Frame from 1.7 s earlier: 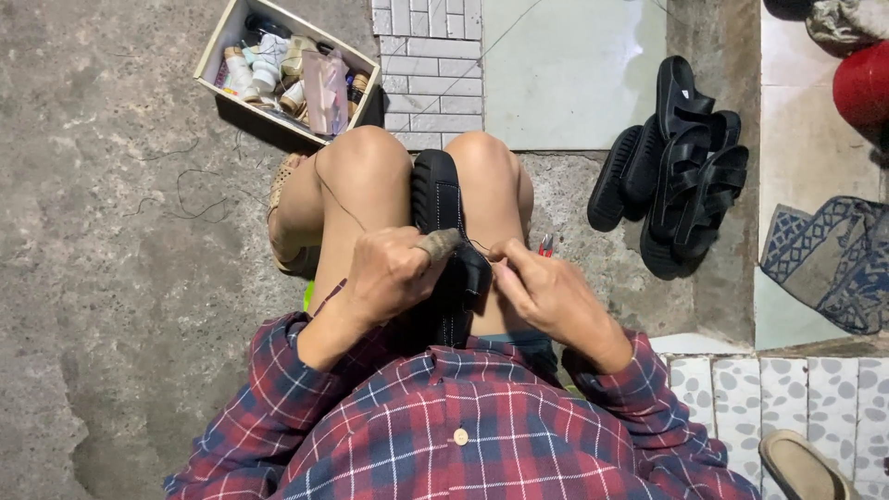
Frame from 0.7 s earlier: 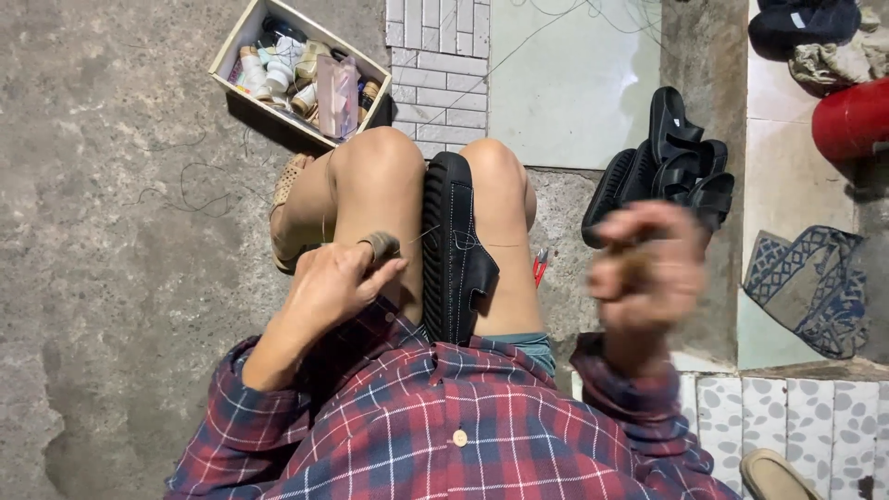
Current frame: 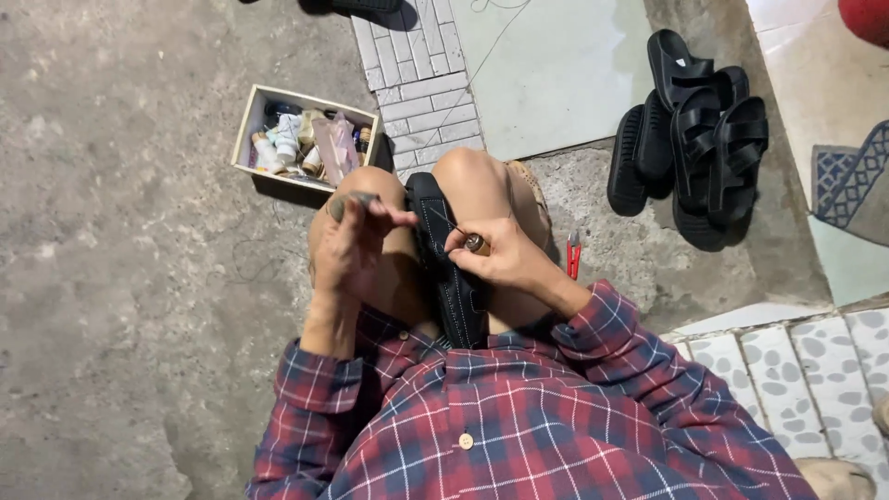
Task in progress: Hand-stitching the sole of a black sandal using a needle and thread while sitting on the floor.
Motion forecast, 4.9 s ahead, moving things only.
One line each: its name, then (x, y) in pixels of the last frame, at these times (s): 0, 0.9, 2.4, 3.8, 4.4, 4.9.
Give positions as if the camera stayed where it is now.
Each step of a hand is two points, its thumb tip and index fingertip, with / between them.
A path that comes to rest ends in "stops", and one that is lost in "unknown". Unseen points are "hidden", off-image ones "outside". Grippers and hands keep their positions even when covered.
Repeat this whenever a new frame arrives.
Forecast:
wooden-handled stitching awl: (474, 242) (468, 232) hidden hidden hidden (485, 226)
long dark thread: (439, 219) (401, 202) (272, 230) (272, 230) (312, 260) (442, 239)
left hand: (347, 198)/(378, 213) (317, 98)/(335, 124) (448, 276)/(418, 193) (427, 276)/(403, 228) (402, 248)/(399, 249) (414, 244)/(391, 258)
right hand: (452, 255)/(447, 251) (444, 244)/(444, 243) (478, 250)/(441, 235) (464, 248)/(436, 236) (463, 251)/(433, 241) (522, 249)/(478, 230)

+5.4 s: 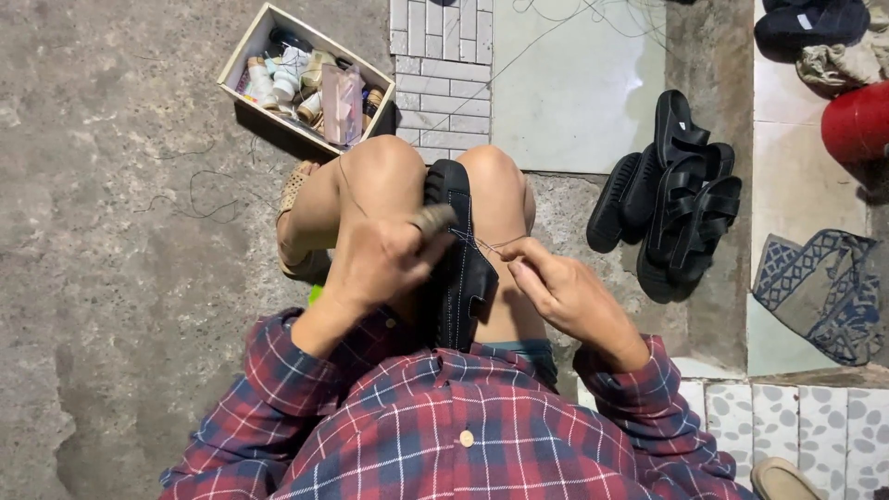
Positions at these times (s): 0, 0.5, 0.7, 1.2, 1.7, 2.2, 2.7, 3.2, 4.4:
wooden-handled stitching awl: (500, 254) (482, 259) (477, 257) (576, 261) (491, 248) (482, 217) hidden hidden hidden
long dark thread: (475, 240) (468, 245) (465, 247) (447, 247) (451, 230) (431, 168) (387, 183) (498, 164) (422, 228)
left hand: (448, 237)/(424, 236) (444, 258)/(417, 277) (438, 261)/(416, 277) (419, 265)/(391, 279) (425, 137)/(442, 177) (389, 33)/(400, 63) (360, 147)/(337, 124) (441, 259)/(411, 211) (402, 251)/(382, 258)
right hand: (513, 270)/(500, 259) (488, 270)/(495, 273) (485, 268)/(488, 271) (551, 254)/(564, 203) (461, 262)/(460, 254) (450, 231)/(452, 232) (494, 250)/(463, 217) (494, 247)/(458, 221) (477, 242)/(454, 226)

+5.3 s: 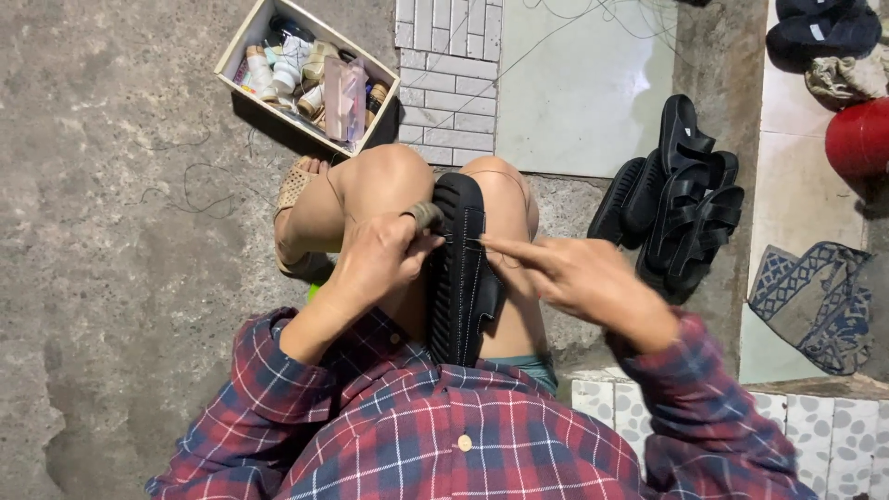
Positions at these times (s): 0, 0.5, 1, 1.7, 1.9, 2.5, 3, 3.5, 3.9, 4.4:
wooden-handled stitching awl: (486, 243) (517, 270) (500, 268) (701, 327) (576, 276) (495, 257) (504, 250) (502, 245) (627, 253) hidden
long dark thread: (471, 243) (486, 250) (488, 254) (474, 250) (468, 253) (462, 241) (467, 214) (463, 206) (452, 237) (327, 209)
left hand: (443, 243)/(415, 250) (431, 242)/(412, 231) (461, 261)/(431, 277) (421, 266)/(372, 260) (424, 261)/(420, 272) (424, 144)/(445, 181) (472, 54)/(466, 99) (441, 38)/(435, 76) (296, 171)/(268, 176) (455, 265)/(452, 166)
right hand: (533, 271)/(490, 239) (528, 285)/(508, 272) (506, 278)/(512, 279) (729, 319)/(725, 326) (572, 276)/(580, 231) (477, 256)/(475, 245) (476, 260)/(480, 263) (483, 252)/(485, 253) (596, 244)/(600, 233) (505, 273)/(481, 239)

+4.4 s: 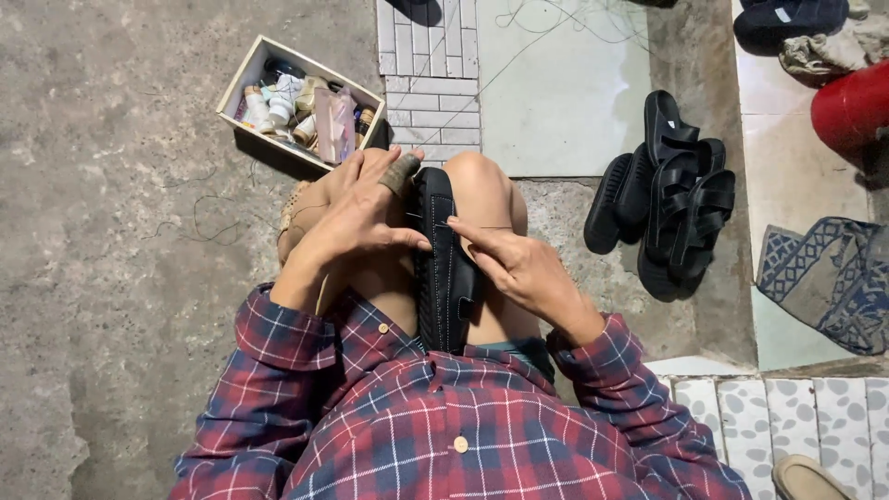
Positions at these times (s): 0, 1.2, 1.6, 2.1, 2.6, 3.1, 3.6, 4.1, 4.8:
long dark thread: (486, 228) (486, 228) (486, 228) (486, 228) (486, 228) (319, 231) (414, 207) (464, 223) (460, 229)
left hand: (433, 252)/(422, 160) (446, 243)/(409, 213) (445, 246)/(416, 199) (444, 250)/(410, 217) (438, 247)/(422, 178) (407, 265)/(412, 259) (424, 226)/(412, 220) (401, 224)/(381, 224) (434, 239)/(408, 260)
right hand: (476, 251)/(451, 222) (473, 236)/(444, 216) (457, 233)/(437, 214) (473, 234)/(443, 218) (459, 233)/(442, 221) (465, 236)/(444, 222) (469, 236)/(446, 220) (515, 263)/(485, 243) (480, 259)/(482, 256)

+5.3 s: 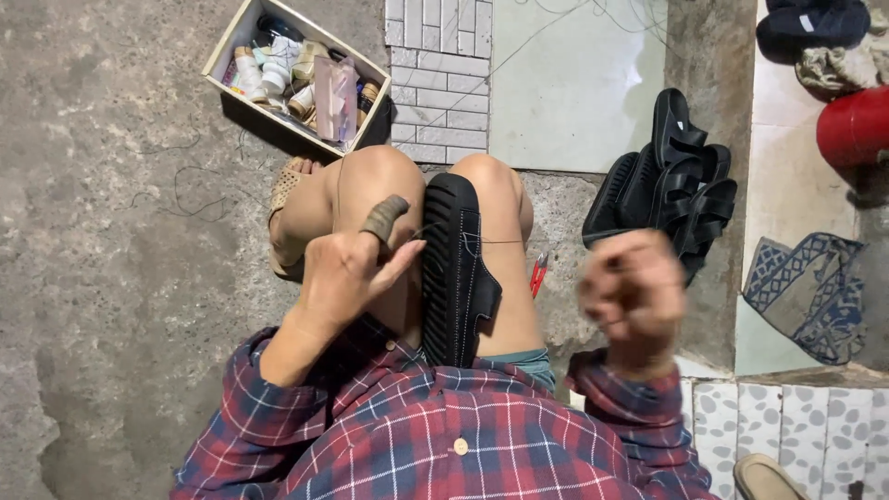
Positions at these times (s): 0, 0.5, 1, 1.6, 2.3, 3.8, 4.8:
wooden-handled stitching awl: (629, 293) (535, 271) (514, 264) (502, 228) hidden hidden (519, 249)
long dark thread: (469, 242) (472, 241) (467, 248) (450, 204) (442, 186) (435, 241) (487, 238)
left hand: (417, 248)/(400, 210) (416, 258)/(376, 269) (419, 148)/(448, 176) (426, 27)/(440, 63) (436, 237)/(442, 147) (434, 260)/(424, 263) (433, 211)/(406, 218)
right hand: (631, 258)/(611, 249) (525, 263)/(537, 222) (477, 272)/(476, 260) (466, 239)/(471, 240) (499, 256)/(474, 220) (487, 243)/(466, 227) (556, 274)/(517, 246)

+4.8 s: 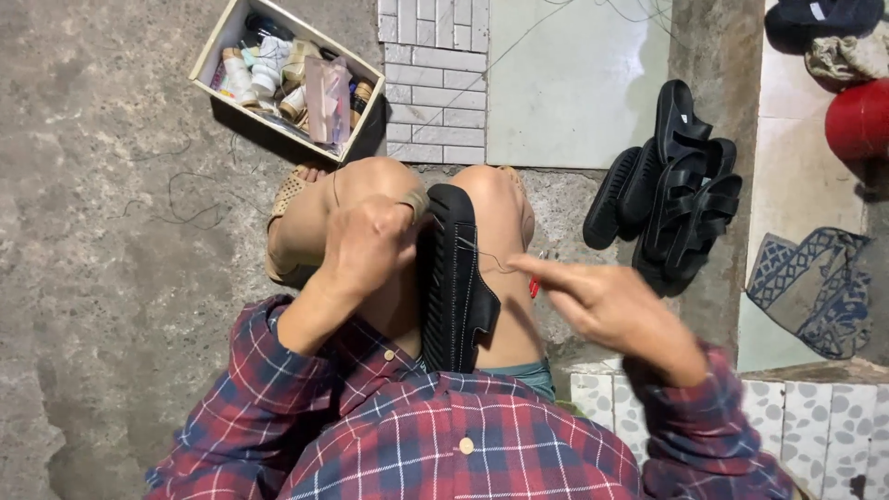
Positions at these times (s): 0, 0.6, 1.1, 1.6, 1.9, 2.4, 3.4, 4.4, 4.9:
wooden-handled stitching awl: (511, 267) (492, 264) (484, 266) (639, 303) (495, 272) (515, 267) hidden hidden hidden
long dark thread: (479, 253) (478, 254) (468, 251) (459, 248) (460, 256) (456, 236) (479, 226) (479, 226) (438, 222)
left hand: (423, 225)/(396, 233) (457, 263)/(425, 284) (446, 271)/(429, 285) (405, 276)/(369, 286) (410, 228)/(424, 247) (466, 68)/(460, 114) (393, 189)/(381, 135) (452, 259)/(412, 223) (438, 254)/(403, 231)
right hand: (549, 293)/(509, 264) (504, 284)/(495, 273) (491, 280)/(494, 280) (626, 292)/(625, 268) (479, 255)/(470, 234) (478, 264)/(470, 261) (496, 264)/(466, 231) (489, 254)/(462, 233) (476, 247)/(456, 232)

